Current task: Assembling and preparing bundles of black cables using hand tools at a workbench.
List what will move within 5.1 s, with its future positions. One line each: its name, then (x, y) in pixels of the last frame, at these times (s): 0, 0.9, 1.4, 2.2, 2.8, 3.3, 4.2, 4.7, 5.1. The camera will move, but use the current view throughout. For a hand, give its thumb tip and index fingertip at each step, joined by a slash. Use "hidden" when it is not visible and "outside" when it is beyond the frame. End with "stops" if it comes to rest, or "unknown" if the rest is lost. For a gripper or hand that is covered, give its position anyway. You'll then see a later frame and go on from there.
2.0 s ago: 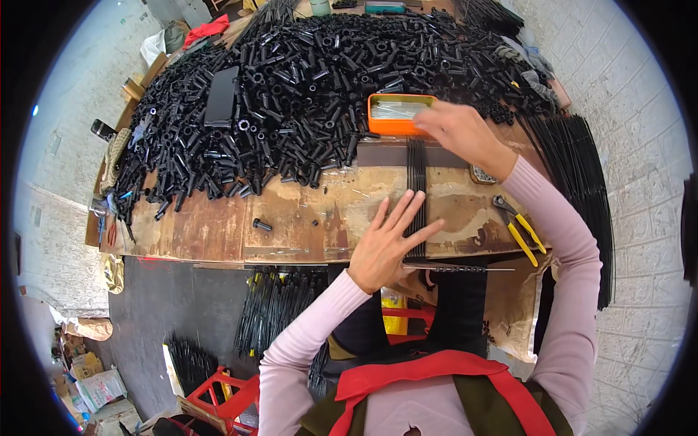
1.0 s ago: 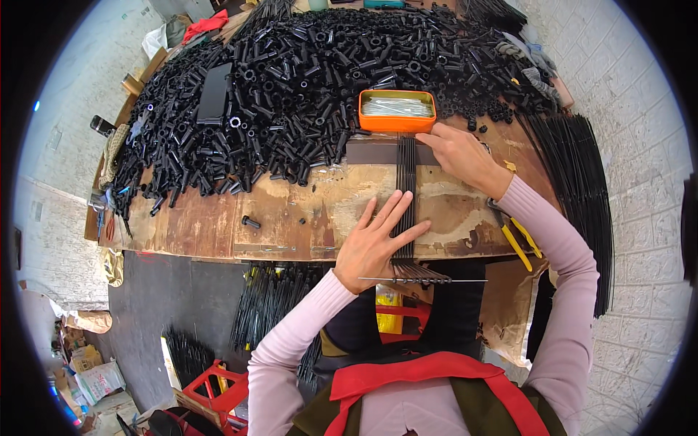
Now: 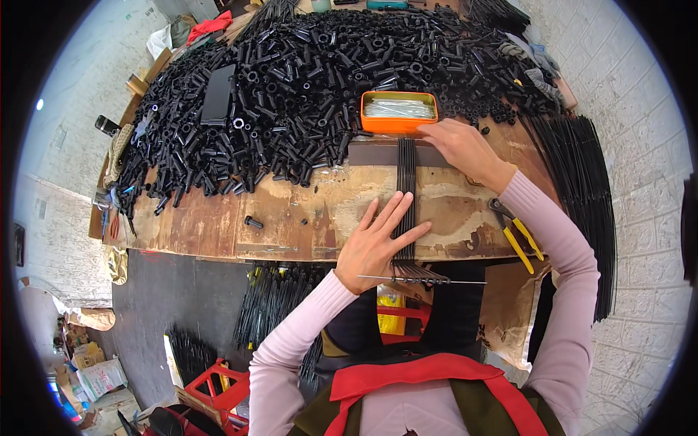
bundle of thin black rods: (406, 214) (408, 212) (409, 212) hidden hidden hidden (402, 239) stops
thin silver wire: hidden hidden (394, 99) (404, 140) (402, 141) (398, 141) (395, 141) (393, 140) (388, 140)
thin silver wire: (422, 280) (437, 274) (440, 284) hidden hidden hidden (404, 357) (406, 360) (409, 348)
left hand: (406, 252)/(429, 222) (402, 266)/(431, 221) (400, 268)/(430, 224) unknown
right hand: (433, 140)/(429, 134) (433, 140)/(432, 134) (405, 102)/(405, 103) (444, 148)/(427, 138) (443, 148)/(427, 138) (440, 148)/(425, 138) (427, 142)/(421, 138) (425, 141)/(419, 137) (418, 140)/(414, 134)

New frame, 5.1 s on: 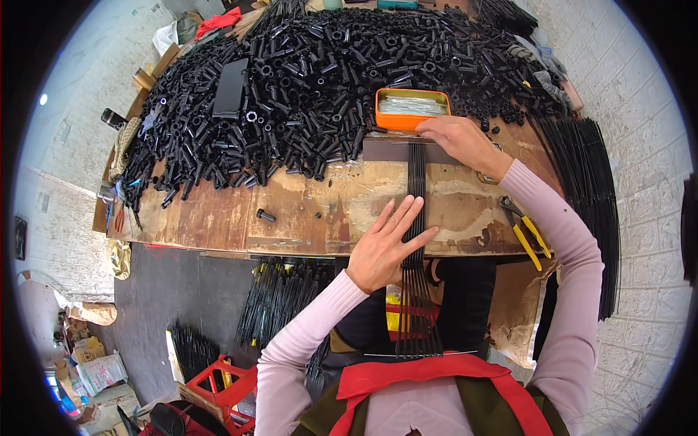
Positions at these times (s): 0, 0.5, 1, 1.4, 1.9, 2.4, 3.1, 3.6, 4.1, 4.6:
bundle of thin black rods: (416, 232) (418, 230) (467, 164) (481, 278) (519, 310) (437, 259) (429, 266) (427, 263) (428, 266) (423, 275)
thin silver wire: (401, 136) (409, 137) (440, 210) (463, 284) (481, 369) hidden hidden hidden hidden hidden
thin silver wire: (420, 343) (424, 327) hidden hidden hidden hidden hidden hidden hidden hidden
right hand: (429, 137)/(426, 132) (456, 162)/(445, 136) (454, 220)/(445, 210) (634, 171)/(577, 112) (595, 212)/(542, 243) (430, 287)/(416, 299) (427, 272)/(416, 277) (422, 269)/(412, 275) (427, 265)/(416, 271) (430, 269)/(411, 270)

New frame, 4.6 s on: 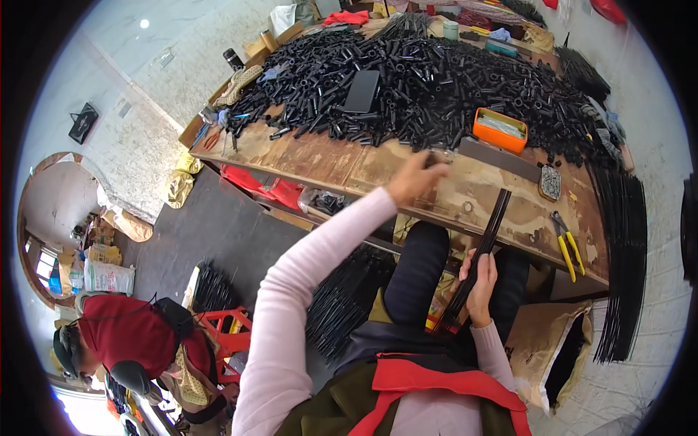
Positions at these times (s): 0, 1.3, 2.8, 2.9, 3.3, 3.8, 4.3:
bundle of thin black rods: (480, 259) (482, 259) (477, 261) (474, 259) (464, 280) (443, 372) (446, 365)
black smartphone: (362, 90) (353, 142) (523, 99) (523, 99) hidden hidden hidden
black plastic runner sleeve: hidden hidden (461, 149) (461, 164) (553, 318) (405, 248) (410, 256)
thin silver wire: hidden hidden hidden hidden (470, 241) (463, 272) (468, 270)
thin silver wire: hidden hidden hidden hidden (463, 248) (455, 278) (463, 275)
left hand: (446, 169)/(443, 169) (335, 136)/(325, 136) (479, 142)/(477, 143) (481, 160)/(480, 160) (552, 342)/(556, 321) (424, 238)/(432, 236) (428, 250)/(435, 250)
right hand: (487, 253)/(470, 253) (496, 254)/(472, 255) (493, 260)/(464, 259) (493, 261)/(462, 259) (465, 278)/(451, 274) (440, 307)/(437, 302) (443, 304)/(441, 301)

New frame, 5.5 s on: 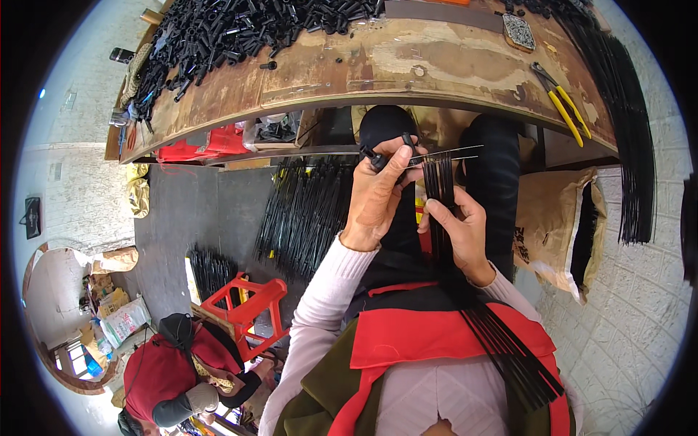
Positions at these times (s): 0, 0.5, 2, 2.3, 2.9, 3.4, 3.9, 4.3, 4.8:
black plastic runner sleeve: (374, 158) (374, 159) (361, 161) (367, 167) (374, 167) (379, 176) (376, 177) (382, 175) (389, 171)
thin silver wire: (447, 150) (446, 151) (440, 152) (444, 150) (438, 157) (441, 155) (432, 157) (437, 160) (443, 156)
left hand: (405, 149)/(410, 140) (405, 150)/(409, 146) (391, 152)/(403, 148) (400, 163)/(398, 155) (411, 167)/(404, 145) (410, 170)/(414, 159) (405, 172)/(415, 169) (398, 168)/(422, 168) (410, 162)/(428, 159)
right hand: (429, 202)/(425, 197) (427, 202)/(423, 198) (424, 204)/(422, 200) (424, 203)/(422, 200) (434, 193)/(428, 184) (433, 194)/(424, 185) (430, 195)/(415, 184) (429, 199)/(419, 184) (434, 196)/(423, 180)

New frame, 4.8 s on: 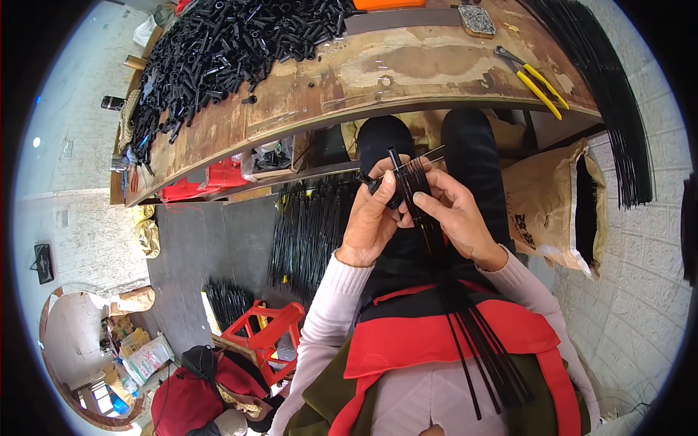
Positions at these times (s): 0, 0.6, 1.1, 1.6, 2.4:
black plastic runner sleeve: (370, 182) (350, 131) (380, 130) (381, 133) (384, 140)
left hand: (386, 170)/(406, 164) (375, 120)/(393, 98) (385, 144)/(386, 127) (383, 144)/(382, 125) (388, 176)/(363, 131)

